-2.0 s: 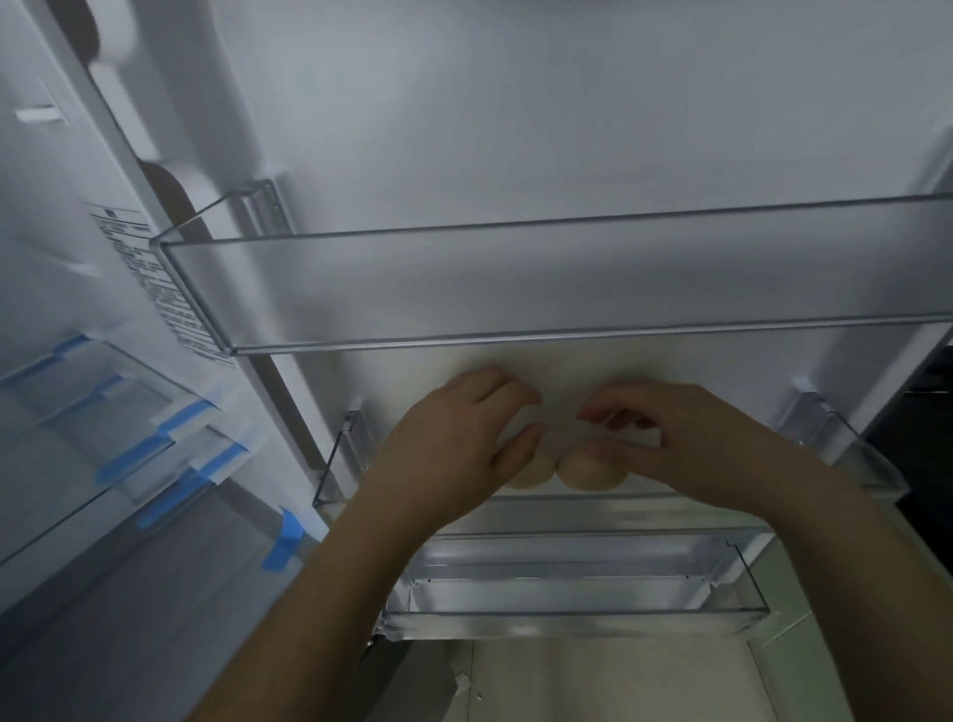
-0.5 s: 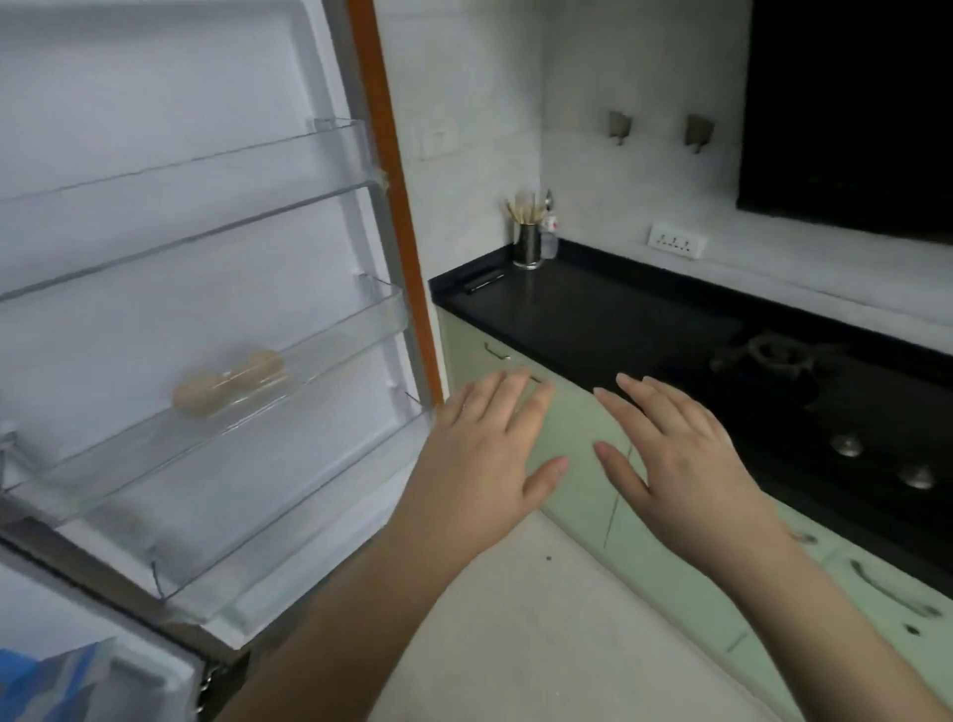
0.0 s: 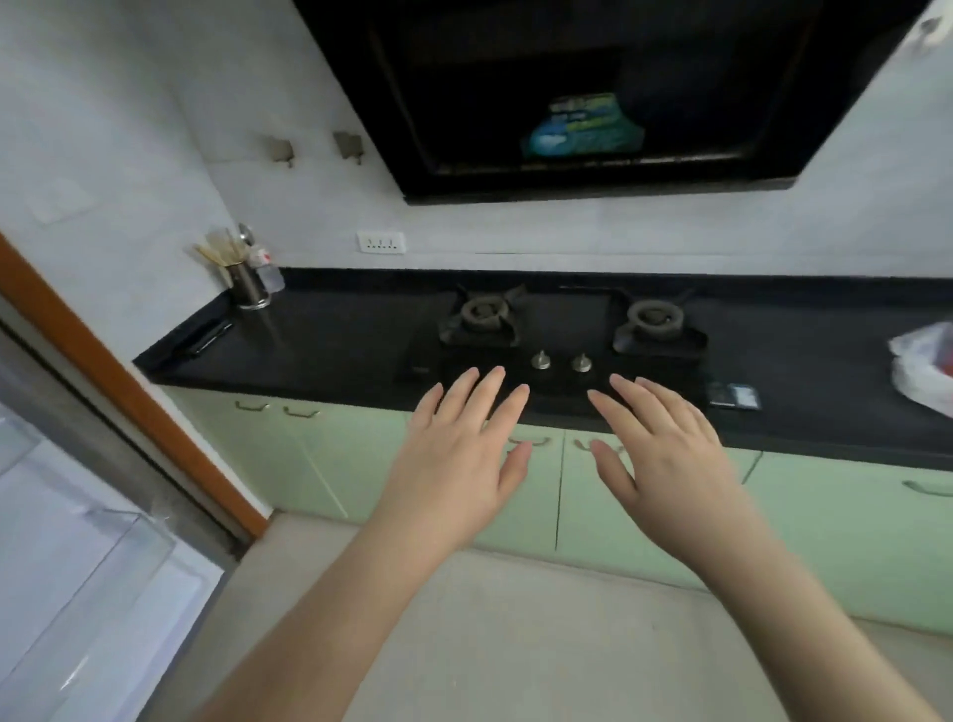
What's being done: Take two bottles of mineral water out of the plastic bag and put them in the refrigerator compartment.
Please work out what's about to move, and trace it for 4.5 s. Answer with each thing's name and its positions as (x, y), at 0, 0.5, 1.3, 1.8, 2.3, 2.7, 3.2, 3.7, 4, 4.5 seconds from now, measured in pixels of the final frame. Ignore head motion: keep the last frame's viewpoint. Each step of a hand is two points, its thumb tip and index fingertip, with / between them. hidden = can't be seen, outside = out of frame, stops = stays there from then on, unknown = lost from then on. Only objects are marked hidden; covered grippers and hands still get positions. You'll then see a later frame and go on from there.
left hand: (524, 441)/(512, 395) (690, 473)/(688, 431) outside outside outside outside outside outside outside/(945, 338) outside
right hand: (599, 439)/(600, 401) (769, 505)/(796, 470) outside outside outside outside outside outside outside outside

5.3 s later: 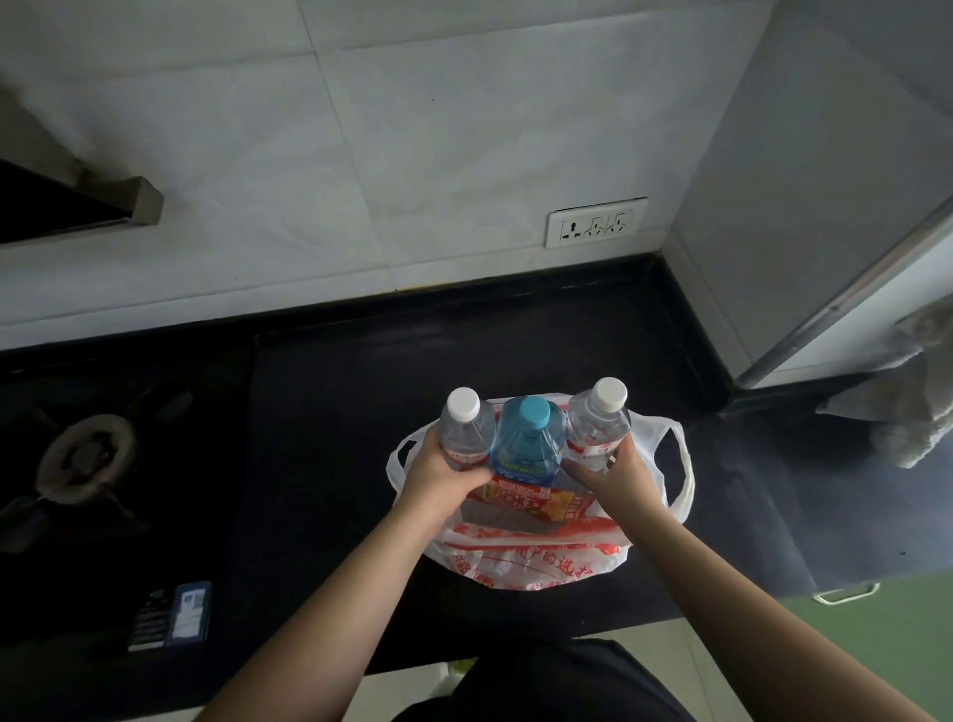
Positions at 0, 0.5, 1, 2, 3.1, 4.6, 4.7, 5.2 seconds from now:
clear water bottle with red and white label: (466, 435) (466, 431) (459, 407) (418, 429) (319, 649) hidden hidden hidden
clear water bottle with red and white label: (597, 426) (598, 424) (612, 419) (623, 428) (550, 526) hidden hidden hidden
left hand: (500, 472)/(468, 425) (502, 464)/(480, 421) (491, 434)/(460, 397) (414, 406)/(458, 415) (392, 702)/(361, 625) unknown
right hand: (560, 455)/(589, 428) (565, 453)/(589, 428) (577, 453)/(600, 425) (611, 454)/(599, 433) (541, 599)/(527, 518) unknown

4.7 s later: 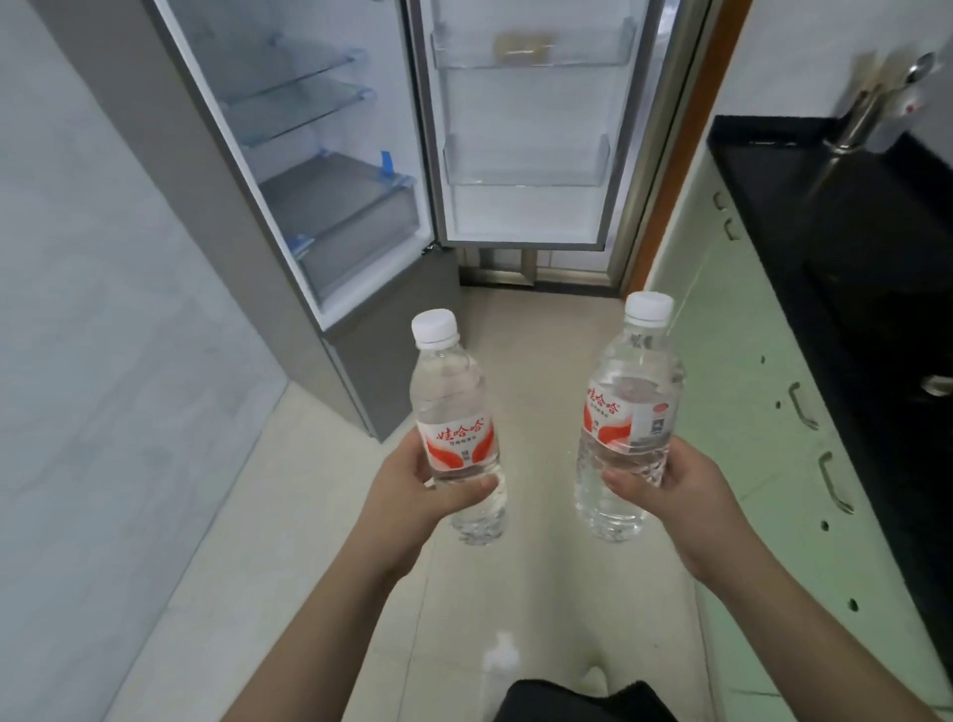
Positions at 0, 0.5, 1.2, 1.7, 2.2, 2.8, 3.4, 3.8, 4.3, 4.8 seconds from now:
clear water bottle with red and white label: (457, 429) (492, 325) (352, 217) (306, 105) (301, 34) (229, 5) (216, 24) (204, 19) (194, 17) (196, 16)
clear water bottle with red and white label: (628, 420) (609, 287) (451, 149) (400, 82) (369, 23) outside (264, 11) (240, 7) (229, 7) (229, 8)
left hand: (492, 486)/(477, 441) (523, 361)/(503, 331) (382, 236)/(360, 218) (341, 115)/(314, 110) (337, 50)/(311, 38) (267, 20)/(236, 9) (248, 31)/(223, 19) (238, 25)/(209, 16) (232, 17)/(202, 21) (234, 24)/(192, 17)
right hand: (604, 483)/(608, 441) (600, 327)/(596, 304) (442, 183)/(442, 164) (393, 110)/(392, 92) (369, 45)/(365, 31) (289, 11)/outside (261, 26)/(260, 10) (239, 21)/(238, 5) (231, 21)/(228, 6) (243, 18)/(246, 19)

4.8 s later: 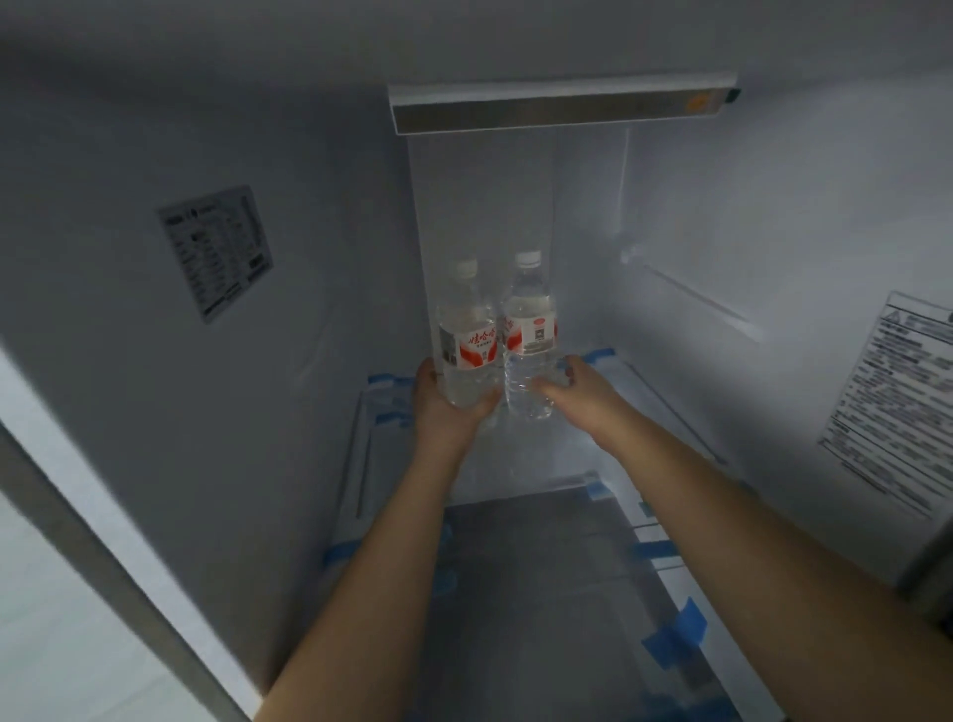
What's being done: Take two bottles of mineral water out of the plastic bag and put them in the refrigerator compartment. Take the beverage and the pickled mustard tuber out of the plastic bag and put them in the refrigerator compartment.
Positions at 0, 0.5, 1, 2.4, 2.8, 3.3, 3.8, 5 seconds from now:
left hand: (503, 391)/(451, 360) (500, 466)/(462, 416) (562, 566)/(546, 487) outside unknown
right hand: (530, 375)/(544, 361) (537, 451)/(553, 421) (602, 576)/(613, 520) outside unknown

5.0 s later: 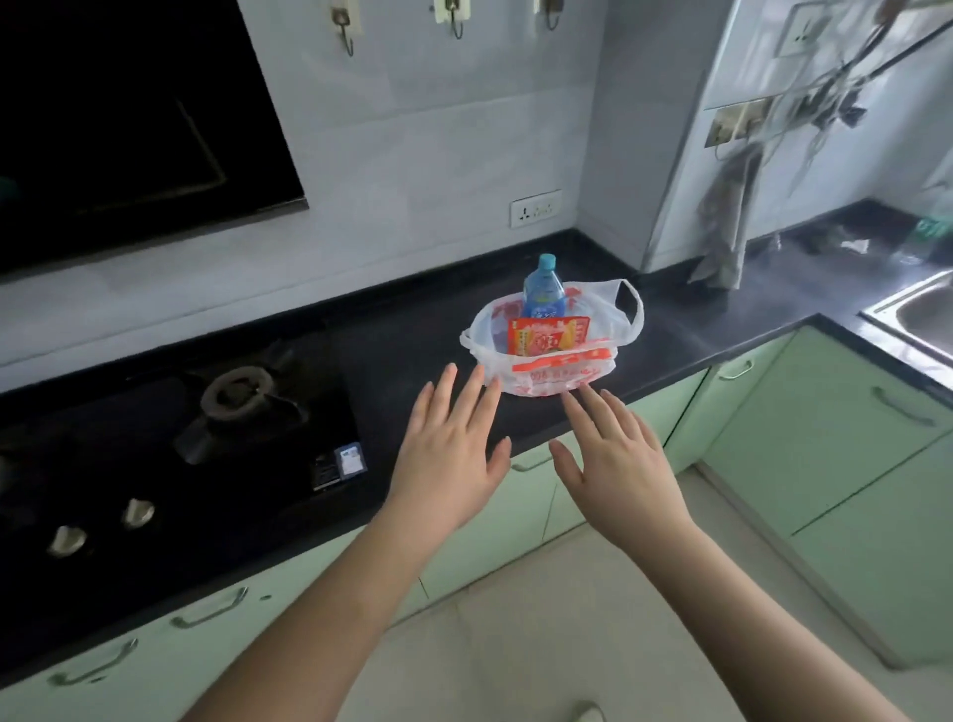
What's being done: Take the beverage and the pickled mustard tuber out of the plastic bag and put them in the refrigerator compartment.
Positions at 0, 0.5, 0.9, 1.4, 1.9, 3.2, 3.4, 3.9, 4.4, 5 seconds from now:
blue beverage bottle: (543, 295) (543, 295) (543, 295) (543, 295) (543, 295) (545, 295) (542, 295) (536, 306) (534, 307) (502, 268)
red pickled mustard tuber packet: (548, 336) (548, 336) (548, 336) (548, 336) (548, 336) (567, 349) (567, 351) (565, 351) (567, 338) (564, 292)
left hand: (506, 438)/(488, 378) (592, 383)/(567, 335) (562, 359)/(540, 332) (537, 317)/(521, 288) (561, 314)/(527, 293) (564, 303)/(525, 286) (555, 306)/(529, 283) (561, 319)/(518, 302) (554, 322)/(524, 310) (520, 282)/(493, 270)
right hand: (554, 441)/(572, 396) (626, 381)/(639, 340) (603, 353)/(609, 318) (559, 329)/(566, 297) (569, 332)/(569, 304) (590, 341)/(579, 343) (591, 339)/(583, 343) (585, 338)/(576, 342) (596, 334)/(582, 328) (588, 298)/(584, 292)

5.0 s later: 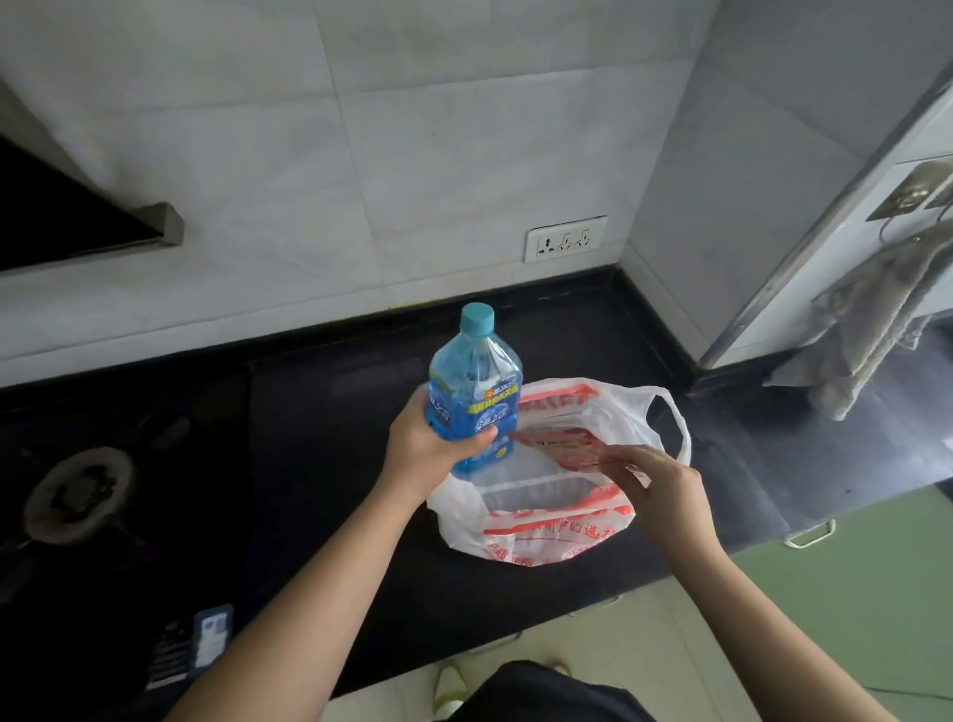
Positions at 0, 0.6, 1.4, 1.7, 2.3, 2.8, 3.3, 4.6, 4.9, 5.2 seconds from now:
blue beverage bottle: (474, 393) (359, 465) outside outside hidden hidden hidden hidden hidden hidden
red pickled mustard tuber packet: (569, 450) (492, 474) (450, 617) outside hidden hidden hidden hidden hidden hidden
left hand: (496, 433)/(462, 389) (390, 502)/(354, 449) outside outside unknown
right hand: (607, 468)/(601, 454) (505, 494)/(505, 474) (475, 631)/(457, 599) outside unknown

